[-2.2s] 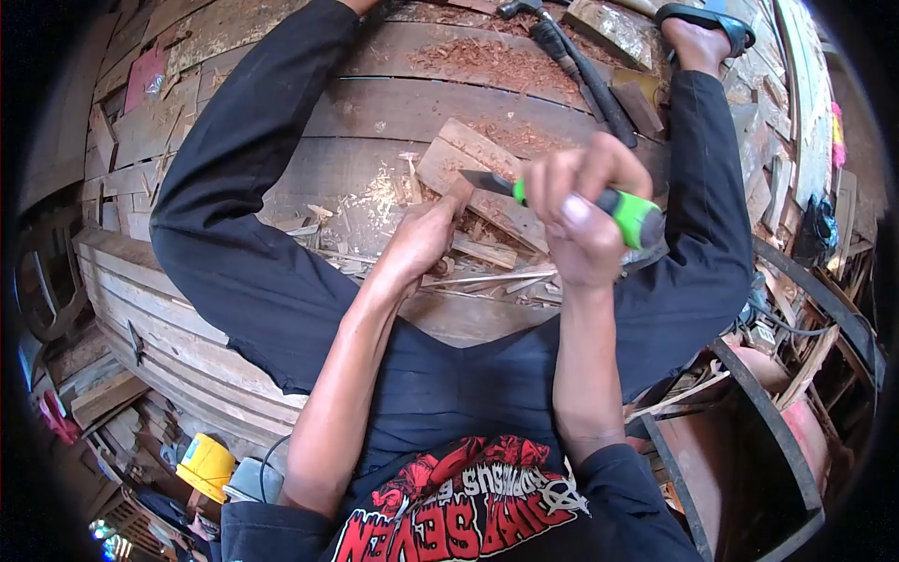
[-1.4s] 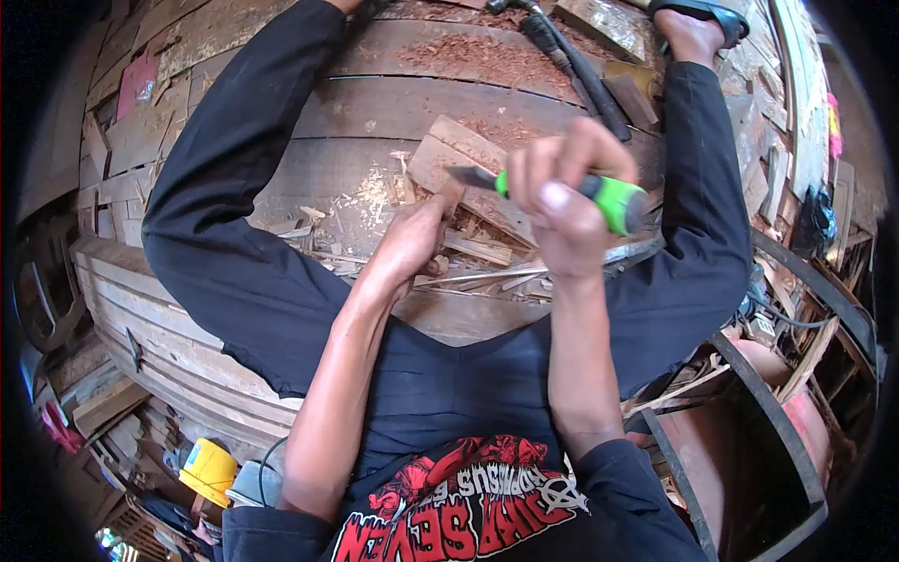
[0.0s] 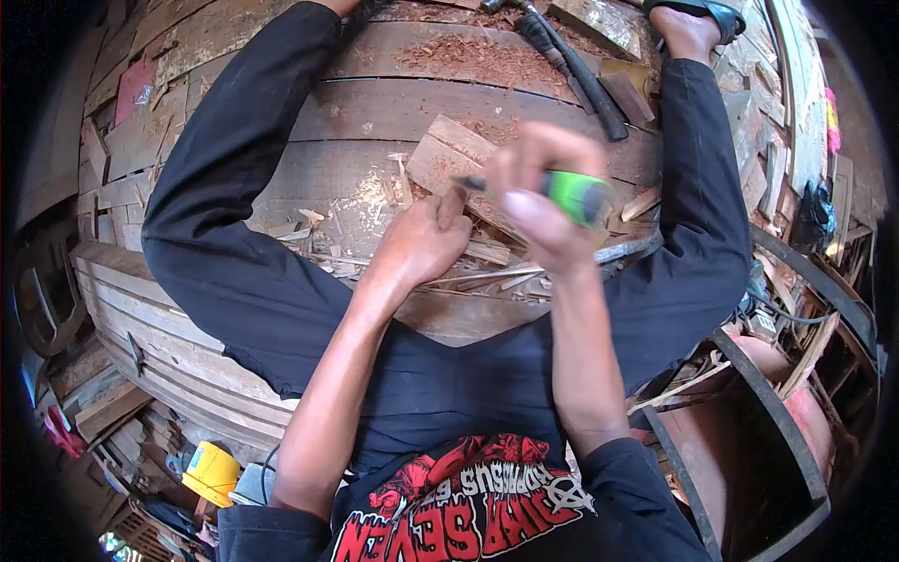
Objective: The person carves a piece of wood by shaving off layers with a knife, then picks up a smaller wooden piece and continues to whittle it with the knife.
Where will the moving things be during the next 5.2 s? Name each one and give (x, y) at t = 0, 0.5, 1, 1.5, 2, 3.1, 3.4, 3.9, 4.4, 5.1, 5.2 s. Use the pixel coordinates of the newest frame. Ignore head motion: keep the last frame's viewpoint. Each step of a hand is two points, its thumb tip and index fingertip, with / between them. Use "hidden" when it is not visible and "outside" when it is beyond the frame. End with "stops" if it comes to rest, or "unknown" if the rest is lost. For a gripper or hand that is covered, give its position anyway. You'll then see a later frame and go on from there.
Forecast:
green-handled chisel: (528, 190) (535, 201) (496, 195) (495, 182) (503, 195) (491, 203) (512, 192) (500, 196) (519, 214) (515, 205) (524, 208)
left hand: (460, 219)/(448, 211) (460, 221)/(446, 211) (456, 223)/(456, 204) (457, 223)/(456, 199) (453, 220)/(450, 196) (456, 227)/(458, 211) (451, 226)/(454, 206) stops
right hand: (504, 207)/(536, 201) (522, 219)/(539, 206) (475, 203)/(509, 203) (466, 196)/(499, 192) (499, 202)/(541, 201) (457, 221)/(501, 213) (500, 193)/(539, 193) (462, 211)/(502, 209) (506, 227)/(540, 229) (500, 205)/(535, 210) (521, 210)/(556, 214)

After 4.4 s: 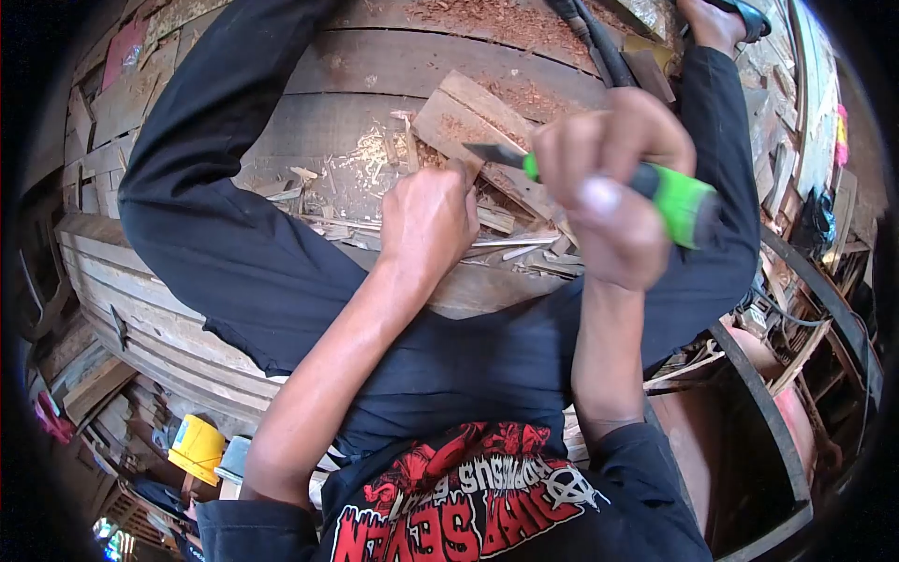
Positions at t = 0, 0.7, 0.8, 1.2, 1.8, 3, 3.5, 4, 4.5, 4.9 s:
green-handled chisel: (576, 173) (561, 164) (577, 167) (586, 164) (568, 161) (550, 158) (577, 158) (552, 174) (601, 159) (579, 153)
left hand: (461, 198)/(457, 182) (464, 193)/(468, 174) (461, 193)/(465, 171) (460, 195)/(468, 165) (461, 194)/(464, 172) (472, 190)/(472, 162) (462, 192)/(466, 178) (465, 196)/(469, 184) (458, 193)/(463, 179) (454, 193)/(470, 166)
right hand: (563, 186)/(594, 193) (545, 161)/(581, 172) (577, 169)/(609, 179) (596, 180)/(632, 183) (560, 163)/(595, 173) (507, 166)/(552, 169) (573, 162)/(604, 166) (500, 181)/(545, 182) (586, 157)/(612, 162) (559, 149)/(590, 163)

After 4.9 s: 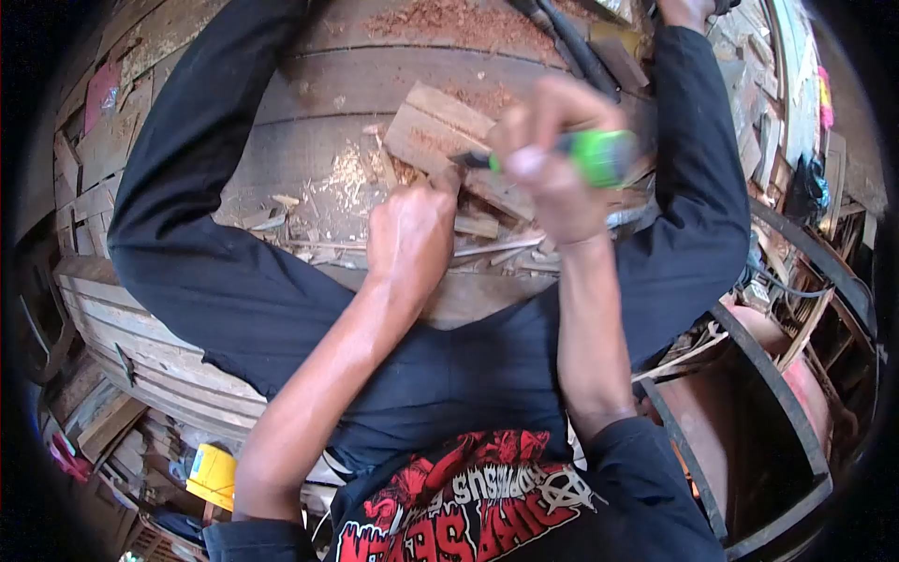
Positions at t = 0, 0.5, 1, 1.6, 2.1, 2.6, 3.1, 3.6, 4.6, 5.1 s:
green-handled chisel: (534, 157) (623, 162) (681, 186) (732, 223) (564, 152) (553, 127) (526, 133) (552, 129) (650, 161) (633, 151)
small carved wooden peg: (447, 185) (445, 197) (436, 202) (433, 183) (427, 179) (424, 181) (428, 188) (426, 183) (420, 202) (418, 191)
left hand: (429, 207)/(441, 179) (445, 208)/(450, 186) (424, 196)/(449, 209) (428, 168)/(446, 191) (430, 160)/(447, 173) (430, 163)/(445, 178) (435, 165)/(438, 183) (430, 167)/(447, 181) (409, 190)/(430, 206) (428, 204)/(417, 172)
right hand: (511, 158)/(548, 166) (575, 166)/(609, 173) (666, 139)/(664, 176) (734, 289)/(679, 218) (525, 153)/(543, 159) (532, 103)/(546, 130) (491, 123)/(522, 136) (524, 106)/(543, 130) (661, 110)/(635, 136) (635, 105)/(607, 135)

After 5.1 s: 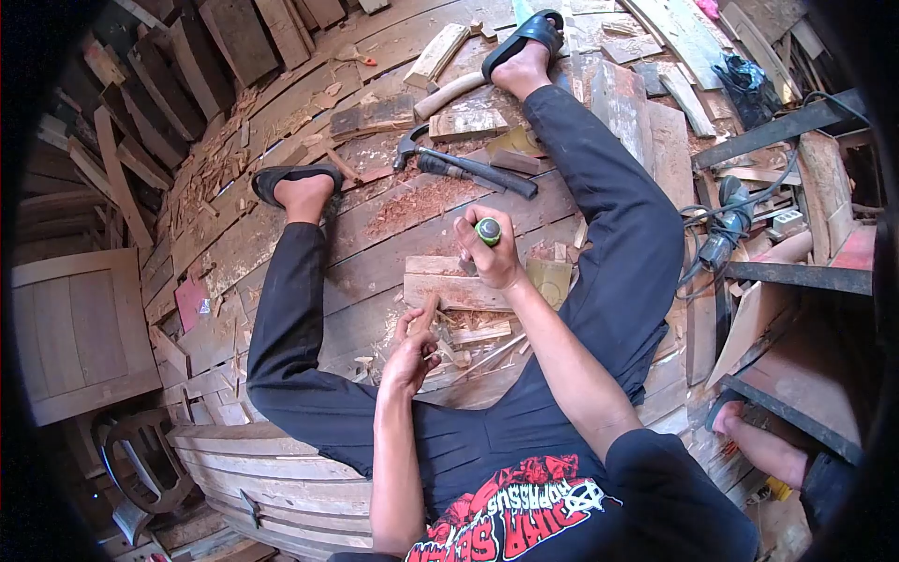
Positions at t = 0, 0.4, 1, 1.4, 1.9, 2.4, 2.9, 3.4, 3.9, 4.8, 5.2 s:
green-handled chisel: (480, 240) (482, 244) (410, 260) (392, 252) (401, 283) (378, 279) (390, 281) (389, 283) (389, 287) (394, 298) (396, 284)
left hand: (429, 326)/(421, 311) (429, 322)/(418, 308) (432, 312)/(428, 298) (428, 314)/(426, 296) (432, 321)/(427, 310) (431, 316)/(423, 297) (431, 312)/(424, 291) (432, 310)/(423, 291) (431, 320)/(426, 304) (432, 320)/(429, 314) (435, 327)/(430, 311)
right hand: (454, 223)/(468, 241) (449, 248)/(470, 252) (406, 277)/(432, 278) (408, 256)/(430, 260) (406, 285)/(425, 287) (406, 270)/(430, 273) (415, 272)/(436, 274) (410, 276)/(432, 276) (414, 283)/(434, 282) (417, 286)/(436, 287) (423, 261)/(440, 267)

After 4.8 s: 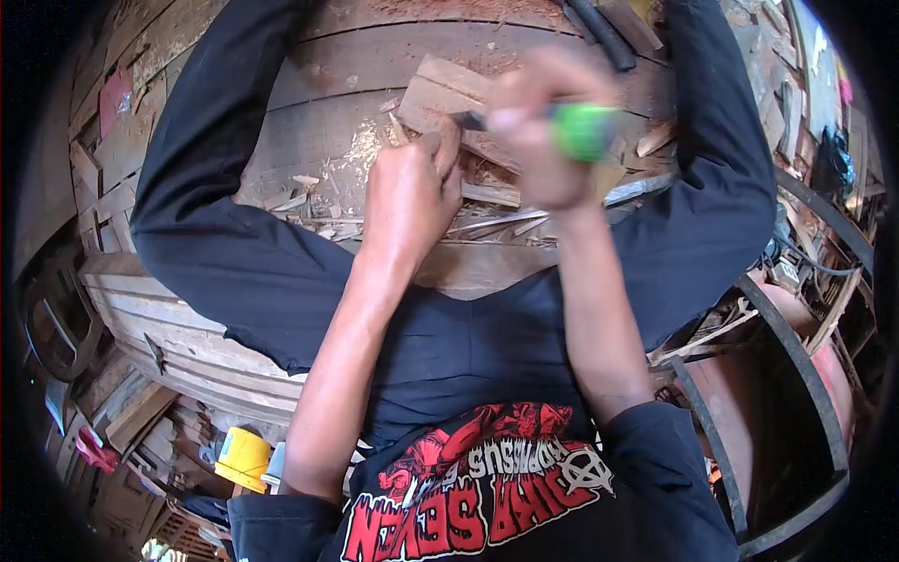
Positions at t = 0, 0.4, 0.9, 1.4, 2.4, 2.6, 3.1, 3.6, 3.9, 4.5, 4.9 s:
green-handled chisel: (531, 126) (559, 97) (577, 140) (538, 97) (604, 113) stops
small carved wooden peg: (445, 152) (447, 154) (407, 151) (365, 124) (399, 112) (434, 118) (550, 118) (561, 137) (566, 171) (574, 178) (578, 174)
left hand: (450, 162)/(448, 150) (448, 173)/(448, 145) (416, 168)/(394, 141) (374, 171)/(336, 121) (329, 183)/(303, 132) (350, 184)/(332, 129) (518, 177)/(491, 115) (533, 211)/(507, 142) (551, 250)/(520, 237) (542, 283)/(538, 247) (559, 282)/(552, 252)
right hand: (517, 111)/(547, 130) (540, 70)/(563, 98) (639, 73)/(620, 95) (580, 70)/(586, 86) (568, 50)/(581, 44) (557, 61)/(470, 69) (635, 72)/(578, 48) (655, 61)/(592, 24) (662, 67)/(613, 70) (643, 60)/(596, 54) (631, 50)/(571, 48)

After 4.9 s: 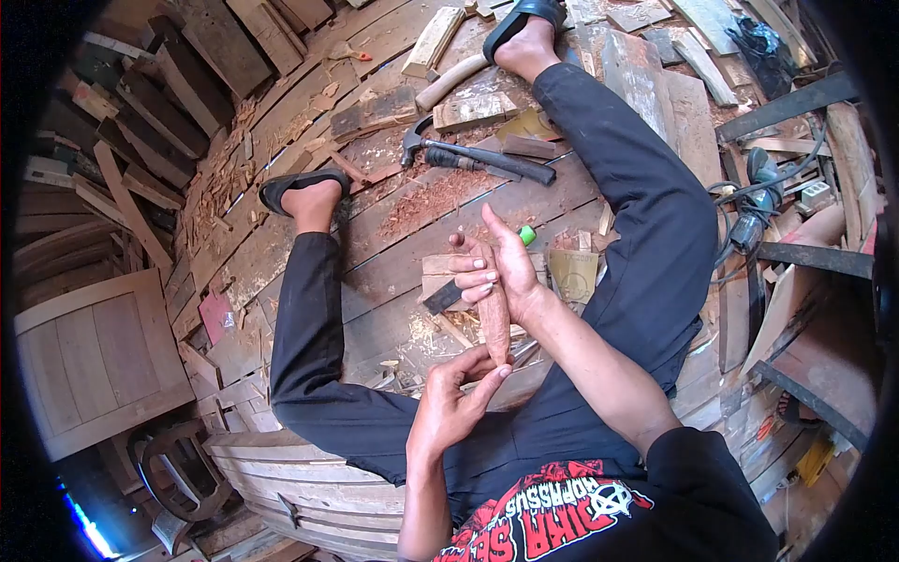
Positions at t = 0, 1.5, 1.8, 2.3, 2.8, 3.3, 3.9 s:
small carved wooden peg: (492, 306) (475, 299) (474, 306) (462, 279) (469, 284) (463, 280) (448, 301)
left hand: (508, 371)/(504, 355) (483, 355)/(486, 338) (487, 352)/(483, 339) (400, 319)/(418, 316) (438, 323)/(442, 315) (463, 310)/(455, 298) (440, 324)/(450, 313)
right hand: (492, 204)/(454, 238) (464, 218)/(457, 254) (453, 240)/(441, 266) (459, 250)/(450, 263) (453, 254)/(447, 267) (456, 246)/(448, 261) (428, 250)/(431, 236)

